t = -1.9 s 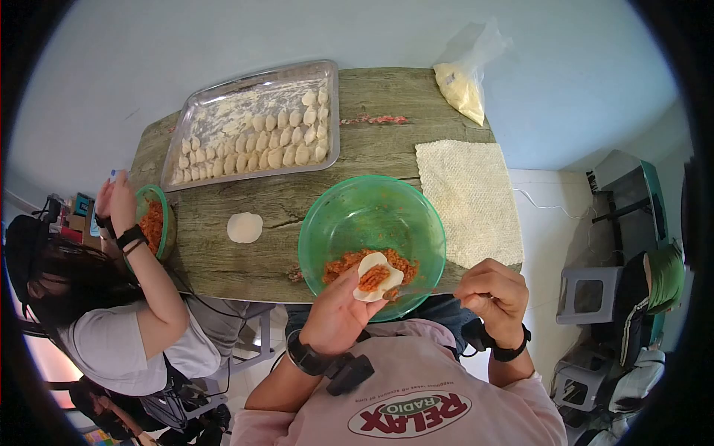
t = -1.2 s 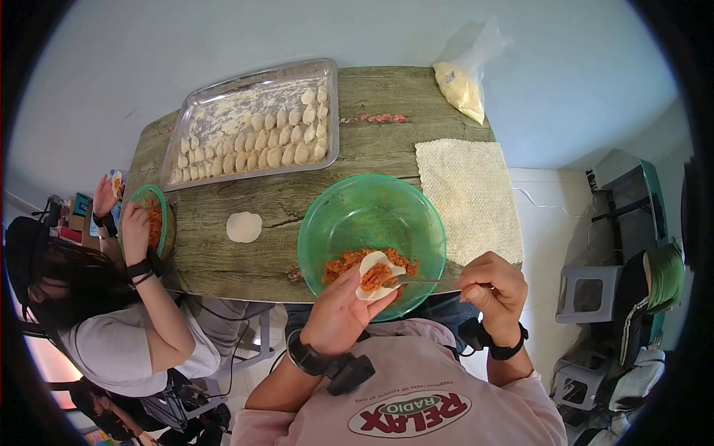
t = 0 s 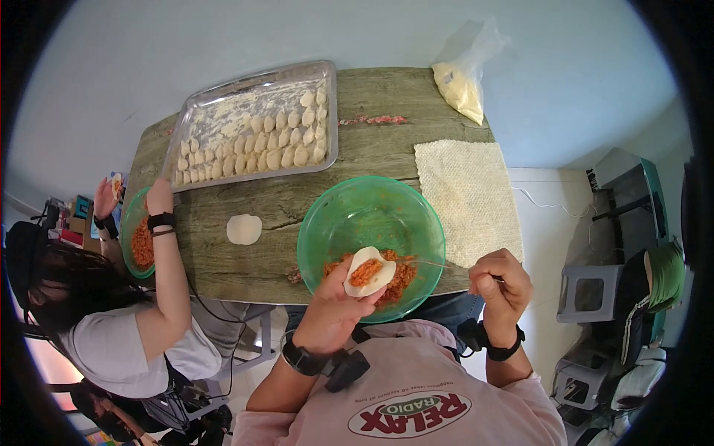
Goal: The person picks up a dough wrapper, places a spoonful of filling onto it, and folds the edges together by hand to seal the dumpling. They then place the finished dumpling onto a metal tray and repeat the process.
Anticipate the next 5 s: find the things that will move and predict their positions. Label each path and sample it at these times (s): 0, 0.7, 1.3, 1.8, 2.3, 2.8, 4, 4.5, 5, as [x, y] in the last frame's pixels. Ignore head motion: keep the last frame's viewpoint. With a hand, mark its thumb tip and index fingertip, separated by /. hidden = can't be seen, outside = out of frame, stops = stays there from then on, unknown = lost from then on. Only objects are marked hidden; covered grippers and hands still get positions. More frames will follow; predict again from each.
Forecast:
dough wrapper with orange filling (dumpling): [368, 272] [382, 281] [403, 292] [403, 295] [403, 292] [405, 291] [406, 294] stops
metal fork: [440, 264] [417, 302] hidden hidden hidden hidden hidden hidden [428, 309]
left hand: [372, 298]/[370, 253] [385, 298]/[385, 263] [402, 307]/[402, 275] [405, 308]/[405, 279] [402, 305]/[401, 276] [401, 303]/[401, 276] [408, 306]/[409, 280] stops
right hand: [478, 279]/[474, 272] [420, 326]/[416, 287] [426, 300]/[422, 286] [426, 293]/[424, 291] [431, 287]/[425, 280] [434, 289]/[425, 282] [430, 295]/[429, 290] stops

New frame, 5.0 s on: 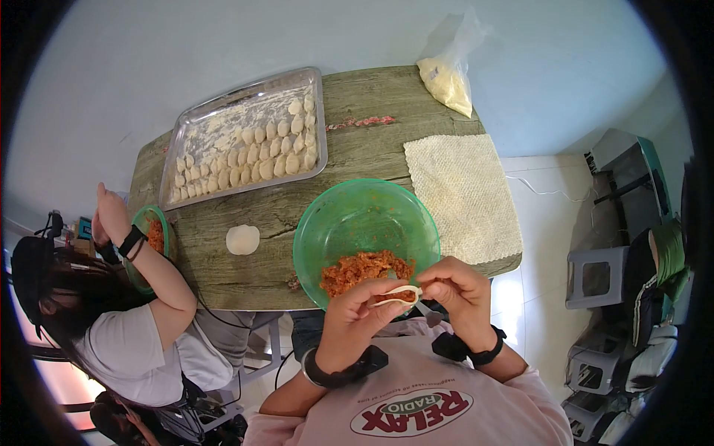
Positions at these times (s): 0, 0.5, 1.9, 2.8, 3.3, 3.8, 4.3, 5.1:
left hand: [399, 305]/[402, 282] [397, 308]/[401, 285] [402, 313]/[402, 288] [397, 308]/[389, 275] [400, 310]/[391, 283] [401, 310]/[394, 285] [389, 305]/[390, 282] [384, 305]/[384, 292]
right hand: [425, 291]/[422, 283] [420, 295]/[423, 287] [415, 296]/[415, 289] [410, 300]/[415, 289] [407, 304]/[411, 294] [405, 306]/[407, 293] [409, 307]/[405, 278] [407, 310]/[405, 291]

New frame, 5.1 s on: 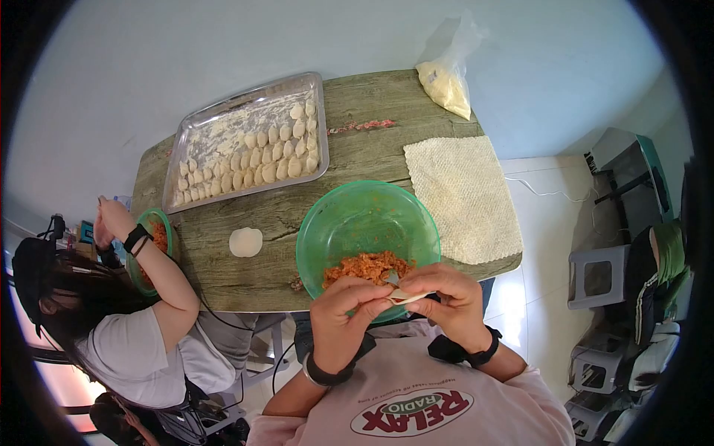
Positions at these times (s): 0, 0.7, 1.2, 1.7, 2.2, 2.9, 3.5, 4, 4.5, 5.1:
left hand: [386, 302]/[386, 290] [382, 300]/[380, 295] [393, 301]/[390, 288] [388, 299]/[384, 294] [391, 300]/[389, 292] [390, 302]/[389, 295] [394, 301]/[389, 295] [392, 303]/[389, 295] [392, 303]/[387, 296] [399, 310]/[391, 277]
right hand: [408, 307]/[406, 287] [404, 310]/[402, 287] [405, 308]/[402, 277] [403, 310]/[399, 280] [401, 312]/[397, 282] [398, 314]/[394, 281] [397, 314]/[392, 279] [391, 314]/[387, 281] [389, 319]/[383, 278] [398, 304]/[398, 265]

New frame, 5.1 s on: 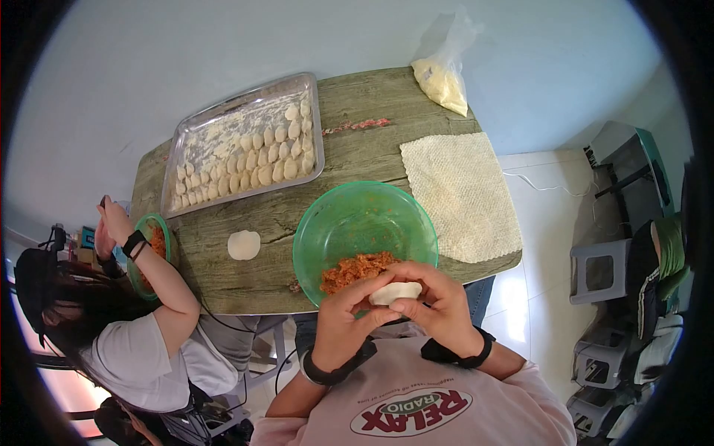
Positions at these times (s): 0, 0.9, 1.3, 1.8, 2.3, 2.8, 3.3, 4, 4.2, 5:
dough wrapper with orange filling (dumpling): [395, 293] [388, 295] [384, 292] [376, 292] [375, 292] [384, 289] [389, 289] [378, 291] stops
left hand: [395, 312]/[387, 279] [387, 307]/[386, 285] [381, 303]/[379, 284] [371, 302]/[368, 282] [368, 300]/[367, 282] [373, 300]/[374, 282] [364, 298]/[364, 286] [363, 297]/[387, 252] [354, 296]/[384, 253] [357, 283]/[382, 264]
right hand: [394, 306]/[394, 267] [404, 290]/[399, 285] [406, 286]/[401, 284] [404, 283]/[400, 283] [405, 285]/[401, 287] [399, 300]/[391, 277] [406, 293]/[400, 276] [397, 288]/[381, 277] [401, 289]/[383, 280] [391, 283]/[383, 277]

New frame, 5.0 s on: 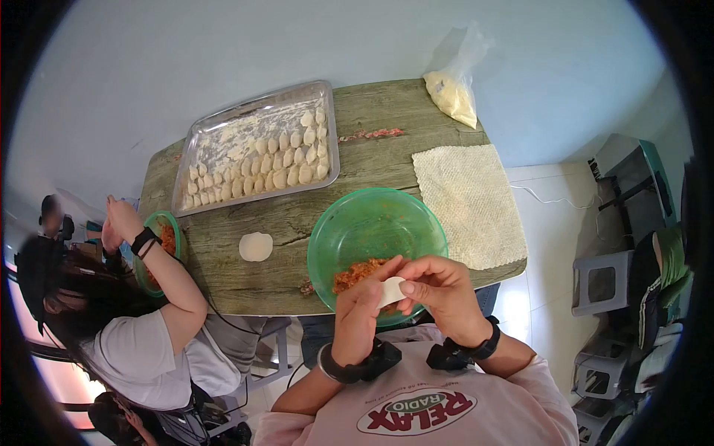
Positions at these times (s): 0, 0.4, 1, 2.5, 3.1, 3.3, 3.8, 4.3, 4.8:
dough wrapper with orange filling (dumpling): [389, 291] [367, 280] [398, 294] [378, 282] [385, 295] [392, 291] [394, 293] [406, 278] [397, 283]
left hand: [374, 283]/[397, 266] [344, 264]/[381, 257] [377, 273]/[411, 269] [354, 278]/[393, 262] [406, 313]/[389, 260] [372, 292]/[368, 272] [376, 292]/[372, 286] stops
right hand: [406, 284]/[399, 278] [409, 270]/[403, 251] [407, 262]/[379, 278] [417, 264]/[380, 254] [390, 310]/[373, 289] [391, 308]/[381, 283] [385, 309]/[383, 281] [401, 294]/[401, 268] [392, 298]/[394, 271]

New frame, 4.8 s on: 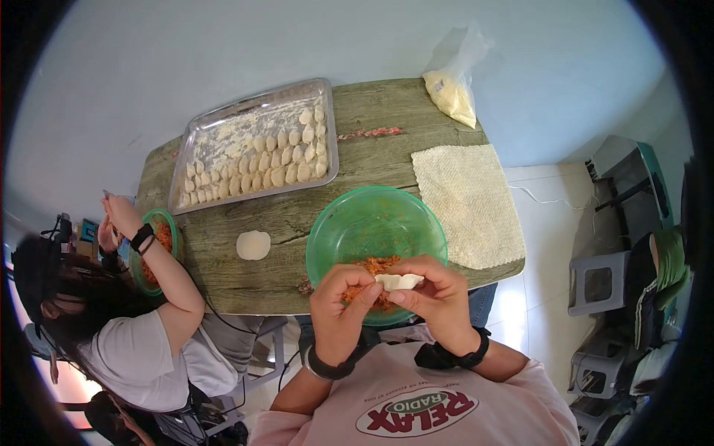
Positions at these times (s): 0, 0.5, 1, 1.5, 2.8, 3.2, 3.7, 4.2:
dough wrapper with orange filling (dumpling): [398, 282] [383, 275] [386, 283] [296, 232] hidden hidden hidden hidden
left hand: [375, 289]/[371, 282] [380, 292]/[377, 267] [386, 296]/[384, 272] [280, 243]/[289, 225] [288, 117]/[287, 117] [291, 119]/[285, 122] [287, 99]/[282, 94] [361, 234]/[364, 217]
right hand: [394, 297]/[395, 270] [404, 285]/[399, 266] [410, 281]/[404, 276] [477, 249]/[473, 237] [467, 253]/[477, 241] [465, 252]/[474, 241] [455, 257]/[466, 244] [455, 258]/[460, 250]

